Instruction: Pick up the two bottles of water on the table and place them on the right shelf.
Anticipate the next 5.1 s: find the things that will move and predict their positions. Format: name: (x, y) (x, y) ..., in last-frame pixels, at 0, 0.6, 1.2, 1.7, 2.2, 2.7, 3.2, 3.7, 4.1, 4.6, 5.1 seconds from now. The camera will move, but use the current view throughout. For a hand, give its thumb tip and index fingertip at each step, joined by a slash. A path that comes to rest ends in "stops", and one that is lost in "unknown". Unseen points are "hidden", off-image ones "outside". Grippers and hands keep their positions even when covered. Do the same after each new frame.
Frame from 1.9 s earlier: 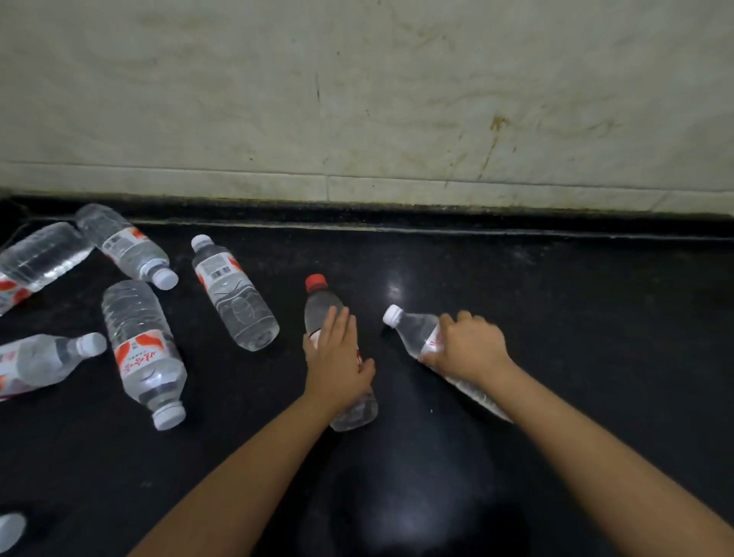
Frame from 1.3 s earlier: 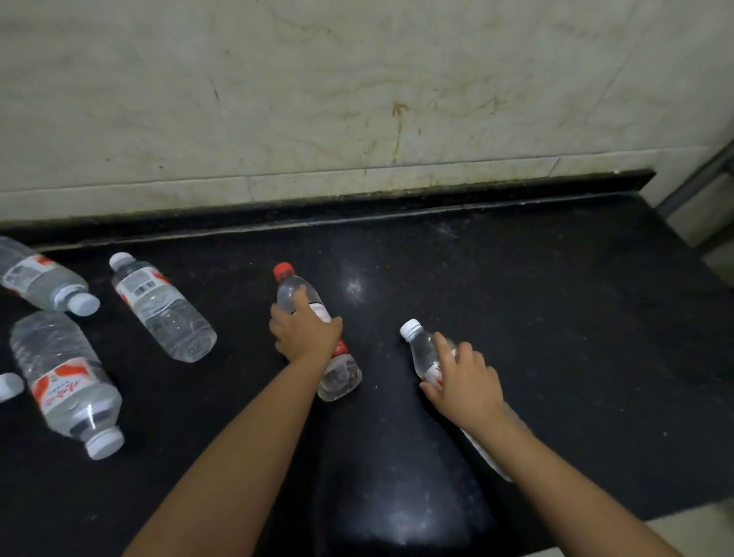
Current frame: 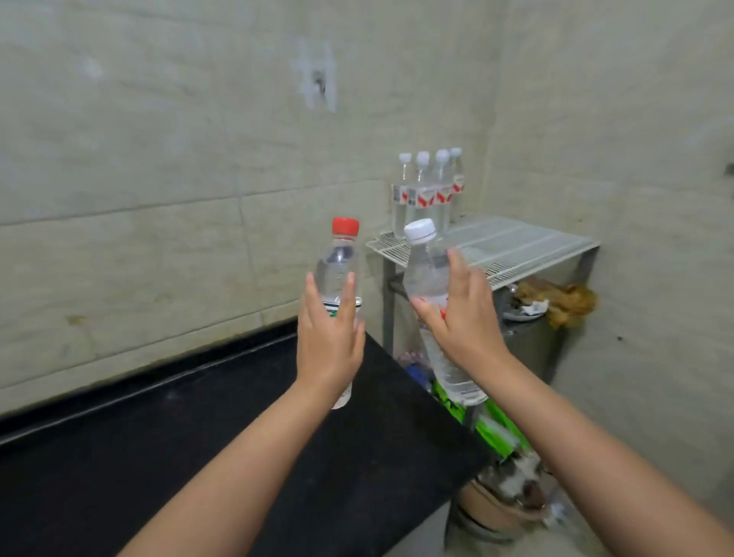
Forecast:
red-capped water bottle: (337, 312) (455, 189) (466, 190) (479, 193) (480, 196) (478, 199) (475, 201) (479, 196) (474, 198) stops
white-capped water bottle: (442, 312) (534, 173) (504, 185) (493, 192) stops
left hand: (359, 337)/(346, 278) (467, 200)/(460, 161) (473, 201)/(470, 165) (487, 195)/(483, 175) (477, 158)/(461, 145) (478, 164)/(468, 152) (480, 159)/(466, 153) (480, 161)/(466, 156) (476, 163)/(462, 155) stops
right hand: (413, 296)/(446, 256) (520, 155)/(546, 124) (493, 173)/(504, 155) (485, 187)/(493, 165) (498, 161)/(489, 143) (502, 160)/(488, 152) (501, 159)/(487, 149) (500, 159)/(487, 149) (500, 160)/(486, 152) (489, 156)/(490, 150) (489, 157)/(481, 152)

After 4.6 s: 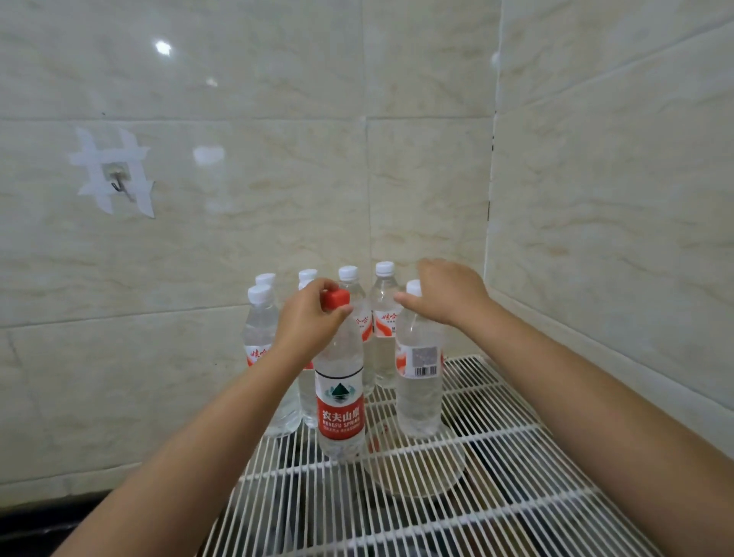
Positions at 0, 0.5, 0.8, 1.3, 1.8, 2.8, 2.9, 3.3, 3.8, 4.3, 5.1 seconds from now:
red-capped water bottle: (339, 378) (336, 382) (343, 374) (360, 354) (358, 356) hidden hidden hidden hidden hidden hidden
white-capped water bottle: (419, 361) (419, 365) (422, 366) (400, 344) (397, 343) hidden hidden hidden hidden hidden hidden
left hand: (350, 302)/(337, 282) (343, 307)/(329, 288) (349, 297)/(335, 277) (364, 284)/(353, 269) (359, 288)/(351, 274) outside outside unknown
right hand: (394, 292)/(415, 275) (394, 295)/(394, 279) (402, 304)/(398, 285) (383, 286)/(384, 269) (375, 288)/(375, 265) outside outside outside outside outside outside

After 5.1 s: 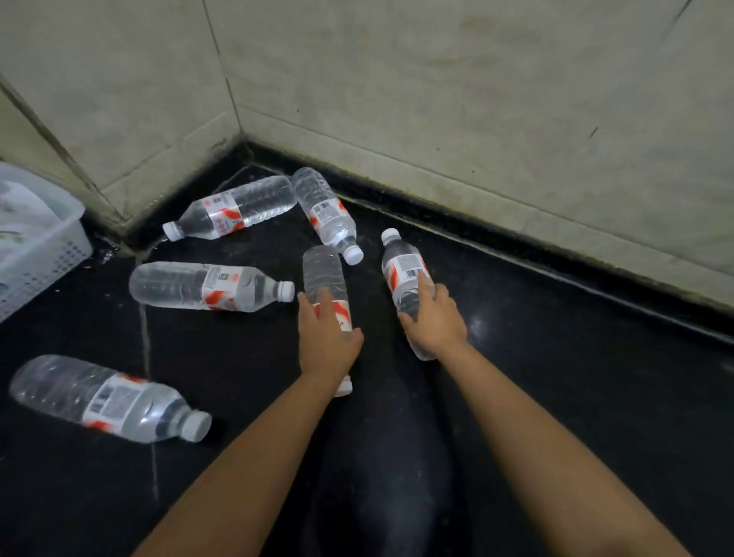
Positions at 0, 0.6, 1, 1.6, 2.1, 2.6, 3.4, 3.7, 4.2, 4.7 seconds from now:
white-capped water bottle: (328, 318) (391, 439) (446, 451) (528, 447) (530, 448) outside hidden hidden hidden hidden
white-capped water bottle: (411, 293) (533, 437) (577, 489) (639, 523) (660, 551) outside hidden hidden hidden hidden
left hand: (357, 325)/(319, 282) (378, 460)/(425, 407) (438, 401)/(433, 365) (568, 458)/(531, 387) (564, 442)/(523, 376) outside unknown
right hand: (399, 312)/(423, 269) (540, 482)/(554, 413) (583, 528)/(603, 479) (616, 497)/(663, 444) (635, 510)/(692, 467) outside unknown

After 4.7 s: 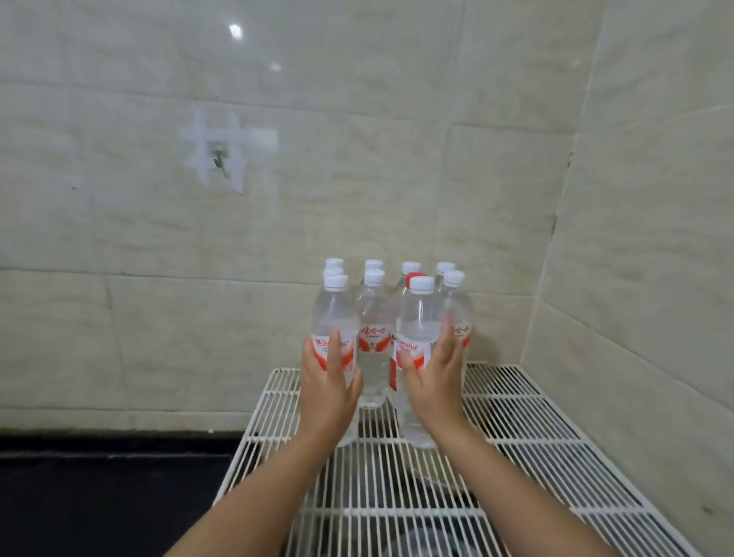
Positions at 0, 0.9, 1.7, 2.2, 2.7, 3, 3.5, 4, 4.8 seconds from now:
white-capped water bottle: (420, 362) (429, 378) (424, 375) (417, 372) (410, 372) (385, 362) (375, 363) (373, 363) hidden
left hand: (366, 369)/(340, 320) (357, 294)/(359, 272) (342, 308)/(351, 282) (334, 303)/(341, 276) (349, 302)/(340, 273) (338, 300)/(332, 275) (331, 301)/(334, 285) (326, 295)/(323, 274) unknown
right hand: (397, 349)/(443, 313) (437, 303)/(418, 299) (415, 310)/(415, 298) (412, 304)/(410, 294) (405, 305)/(408, 298) (380, 297)/(384, 289) (368, 297)/(371, 275) (354, 293)/(370, 264) outside

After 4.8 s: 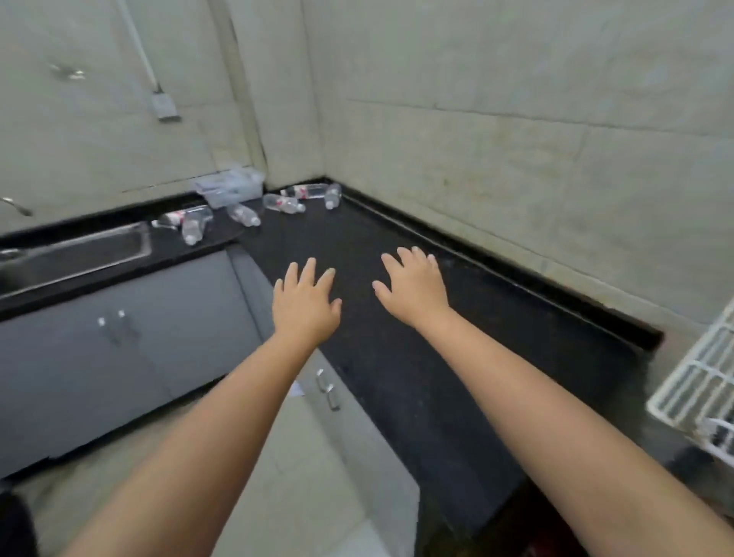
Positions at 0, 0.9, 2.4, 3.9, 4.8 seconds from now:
white-capped water bottle: (193, 229) (193, 229) (195, 235) (280, 239) (284, 247)
white-capped water bottle: (243, 215) (243, 215) (246, 220) (327, 263) (330, 265)
left hand: (339, 294)/(330, 261) (196, 259)/(195, 247) (201, 222)/(190, 213) (281, 231)/(291, 224) (292, 238)/(299, 224)
right hand: (375, 279)/(385, 251) (238, 255)/(247, 242) (229, 217)/(239, 204) (318, 243)/(343, 237) (322, 246)/(344, 237)

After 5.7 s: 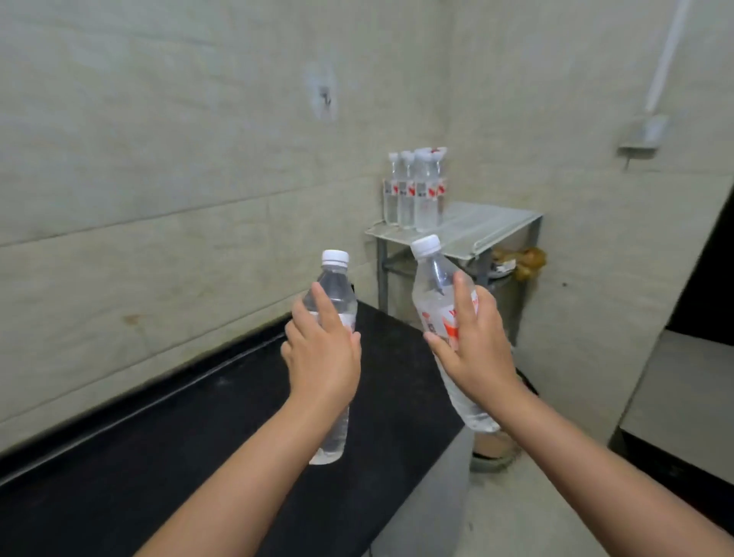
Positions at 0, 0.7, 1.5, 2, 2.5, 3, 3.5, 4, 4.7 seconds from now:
white-capped water bottle: (330, 356) (477, 199) (467, 187) (468, 186) (467, 190) (472, 187) (473, 186) (471, 187) (454, 186)
white-capped water bottle: (452, 334) (555, 190) (484, 181) (480, 182) (481, 184) (483, 183) (489, 182) (492, 184) (463, 182)
left hand: (354, 330)/(306, 281) (492, 205)/(467, 167) (469, 178)/(450, 166) (472, 184)/(457, 166) (466, 156)/(453, 152) (470, 157)/(461, 152) (470, 157)/(462, 148) (471, 158)/(462, 150) (453, 158)/(443, 150)
right hand: (422, 333)/(449, 271) (538, 185)/(566, 144) (475, 182)/(480, 162) (472, 188)/(481, 163) (472, 157)/(461, 148) (479, 157)/(466, 152) (484, 159)/(470, 155) (483, 160)/(476, 158) (454, 158)/(447, 154)

